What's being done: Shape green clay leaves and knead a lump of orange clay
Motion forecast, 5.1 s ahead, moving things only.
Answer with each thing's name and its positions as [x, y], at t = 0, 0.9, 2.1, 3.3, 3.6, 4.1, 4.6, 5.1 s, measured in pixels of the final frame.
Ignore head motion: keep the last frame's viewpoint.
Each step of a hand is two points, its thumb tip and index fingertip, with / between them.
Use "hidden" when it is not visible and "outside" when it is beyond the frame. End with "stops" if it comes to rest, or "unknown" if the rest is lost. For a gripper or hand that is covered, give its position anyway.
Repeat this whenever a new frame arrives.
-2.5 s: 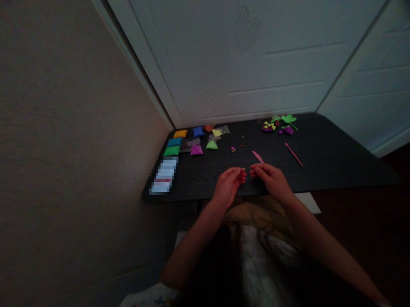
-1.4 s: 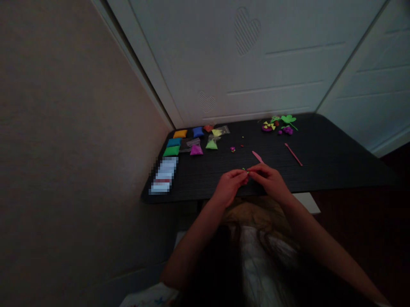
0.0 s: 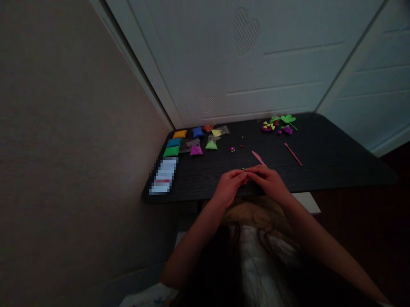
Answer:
right hand: [250, 175]/[245, 172] [250, 174]/[248, 174] [253, 172]/[255, 172] [253, 172]/[254, 173] [253, 172]/[256, 173] [254, 172]/[256, 170] [257, 169]/[256, 165] [256, 168]/[253, 164]

